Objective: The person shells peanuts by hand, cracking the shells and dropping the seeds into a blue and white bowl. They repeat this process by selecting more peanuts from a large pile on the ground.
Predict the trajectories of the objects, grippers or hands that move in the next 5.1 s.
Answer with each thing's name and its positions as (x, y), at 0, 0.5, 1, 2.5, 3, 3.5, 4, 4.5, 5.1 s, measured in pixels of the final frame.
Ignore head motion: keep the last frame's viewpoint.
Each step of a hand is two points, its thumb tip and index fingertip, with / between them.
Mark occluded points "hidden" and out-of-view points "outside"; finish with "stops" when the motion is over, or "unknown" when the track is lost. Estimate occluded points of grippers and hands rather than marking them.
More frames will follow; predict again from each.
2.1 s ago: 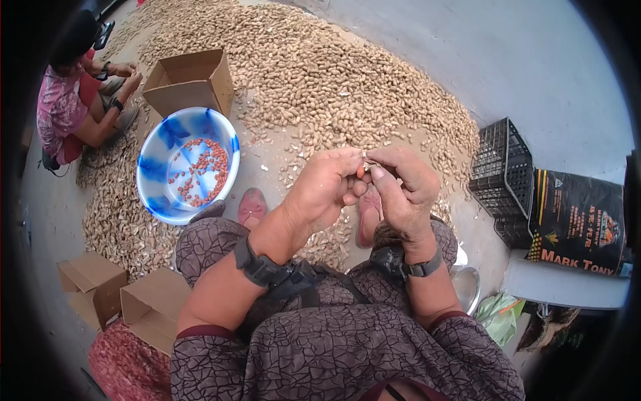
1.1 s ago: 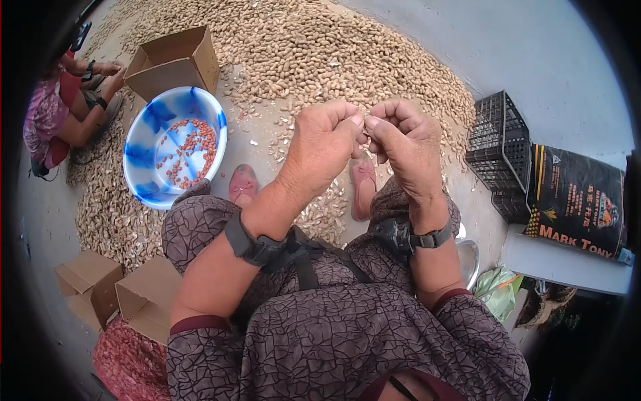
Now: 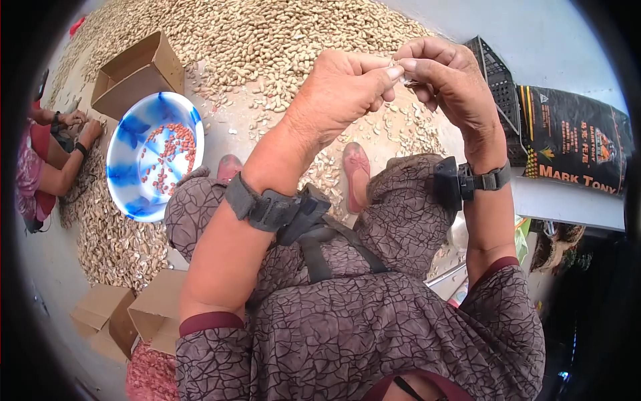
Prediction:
peanut pod: (400, 72) (415, 73) (439, 113) hidden hidden hidden hidden hidden hidden
left hand: (400, 73)/(404, 75) (414, 73)/(420, 78) (438, 110)/(452, 111) (336, 73)/(347, 78) (328, 94)/(335, 95) (323, 116)/(329, 117) (326, 123)/(332, 125) (327, 127)/(333, 128) (330, 131)/(336, 132)
right hand: (411, 61)/(400, 62) (428, 64)/(421, 69) (454, 108)/(453, 113) (379, 118)/(377, 118) (362, 112)/(362, 107) (369, 103)/(365, 101) (355, 102)/(352, 100) (377, 99)/(373, 101) (362, 102)/(366, 102)

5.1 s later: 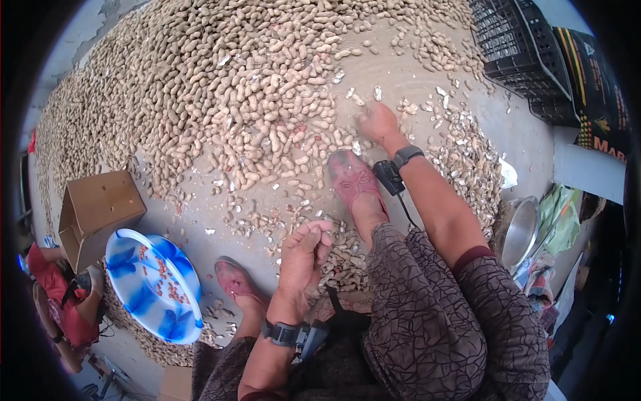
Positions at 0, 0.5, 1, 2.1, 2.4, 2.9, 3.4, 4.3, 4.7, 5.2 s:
right hand: (360, 114)/(367, 109) (357, 128)/(358, 128) (356, 131)/(355, 133) unknown

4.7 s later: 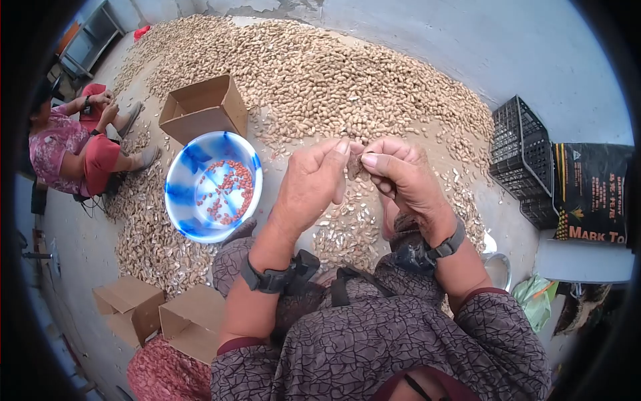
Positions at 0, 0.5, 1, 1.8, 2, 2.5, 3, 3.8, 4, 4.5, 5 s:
peanut pod: hidden (369, 172) (365, 162) (368, 160) (368, 163) (372, 161) (364, 161) (361, 168) (365, 170) (371, 174) (355, 166)
left hand: (347, 147)/(360, 157) (371, 177)/(377, 170) (359, 164)/(364, 157) (361, 155)/(380, 159) (360, 157)/(379, 161) (375, 159)/(391, 161) (364, 160)/(382, 162) (361, 170)/(367, 161) (363, 172)/(372, 164) (365, 171)/(369, 180) (344, 160)/(360, 155)
right hand: (372, 151)/(364, 163) (372, 137)/(354, 165) (373, 157)/(370, 167) (369, 159)/(356, 142) (362, 168)/(347, 156) (369, 164)/(351, 165) (359, 167)/(346, 164) (376, 165)/(360, 166) (380, 168)/(363, 169) (375, 172)/(360, 171) (367, 165)/(354, 164)

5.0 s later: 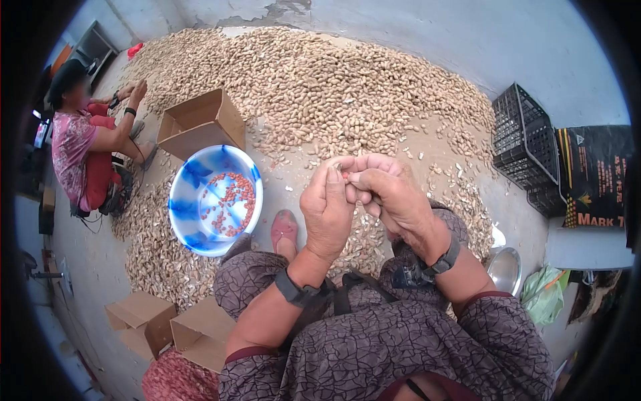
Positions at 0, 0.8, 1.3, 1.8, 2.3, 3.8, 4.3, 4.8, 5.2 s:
peanut pod: (345, 175) (339, 197) (342, 193) (346, 193) (347, 202) hidden hidden hidden hidden
peanut pod: hidden hidden hidden hidden hidden (372, 188) (361, 183) (348, 177) (349, 187)
left hand: (333, 170)/(350, 164) (330, 179)/(346, 192) (336, 185)/(349, 194) (342, 193)/(360, 194) (346, 202)/(360, 202) (366, 203)/(370, 194) (353, 186)/(358, 186) (339, 178)/(347, 169) (350, 196)/(354, 189)
right hand: (356, 175)/(343, 174) (344, 201)/(350, 201) (348, 200)/(357, 196) (352, 196)/(344, 188) (353, 204)/(349, 197) (368, 154)/(348, 184) (375, 144)/(349, 177) (361, 177)/(357, 177) (354, 184)/(356, 182)

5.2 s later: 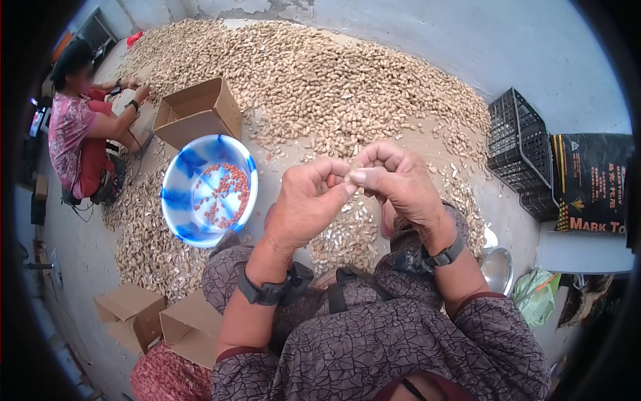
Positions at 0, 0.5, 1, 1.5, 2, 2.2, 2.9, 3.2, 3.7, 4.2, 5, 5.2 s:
peanut pod: hidden hidden hidden hidden hidden (360, 184) (355, 174) (358, 181) (367, 177) (364, 169) (360, 158) (359, 157)
left hand: (352, 184)/(356, 177) (347, 177)/(355, 179) (337, 171)/(350, 179) (335, 176)/(346, 184) (327, 174)/(340, 169) (358, 184)/(367, 169) (343, 176)/(352, 176) (358, 183)/(371, 176) (364, 198)/(376, 182) (374, 185)/(388, 169) (358, 165)/(367, 147) (355, 162)/(365, 148)
right hand: (358, 171)/(359, 171) (363, 169)/(360, 170) (351, 181)/(351, 172) (351, 184)/(347, 169) (361, 168)/(355, 186) (359, 159)/(348, 184) (365, 171)/(360, 169) (364, 175)/(358, 162) (363, 183)/(346, 176) (363, 165)/(349, 168) (371, 153)/(364, 162) (372, 149)/(363, 161)

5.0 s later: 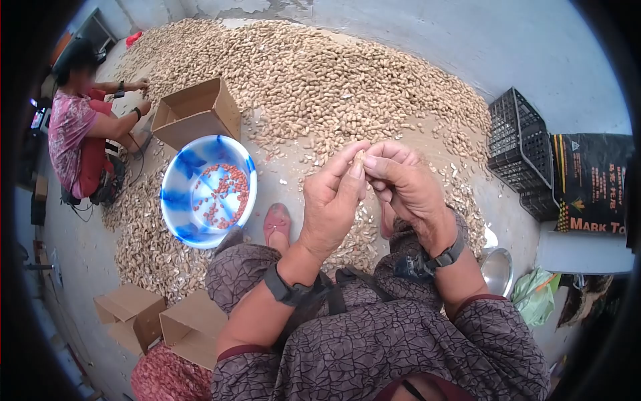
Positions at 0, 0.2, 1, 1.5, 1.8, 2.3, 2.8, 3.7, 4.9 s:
peanut pod: (360, 159) (359, 159) (351, 152) (357, 150) (348, 149) (338, 153) (345, 157) (359, 154) (364, 169)
left hand: (357, 167)/(366, 149) (355, 164)/(364, 149) (345, 152)/(363, 144) (349, 147)/(368, 147) (342, 145)/(362, 146) (323, 138)/(341, 141) (328, 139)/(355, 149) (347, 146)/(366, 153) (357, 157)/(360, 164)
right hand: (371, 154)/(364, 164) (371, 150)/(362, 163) (361, 148)/(360, 160) (366, 150)/(358, 162) (361, 150)/(356, 161) (349, 156)/(346, 166) (349, 172)/(353, 170) (362, 167)/(359, 173) (364, 178)/(370, 183)

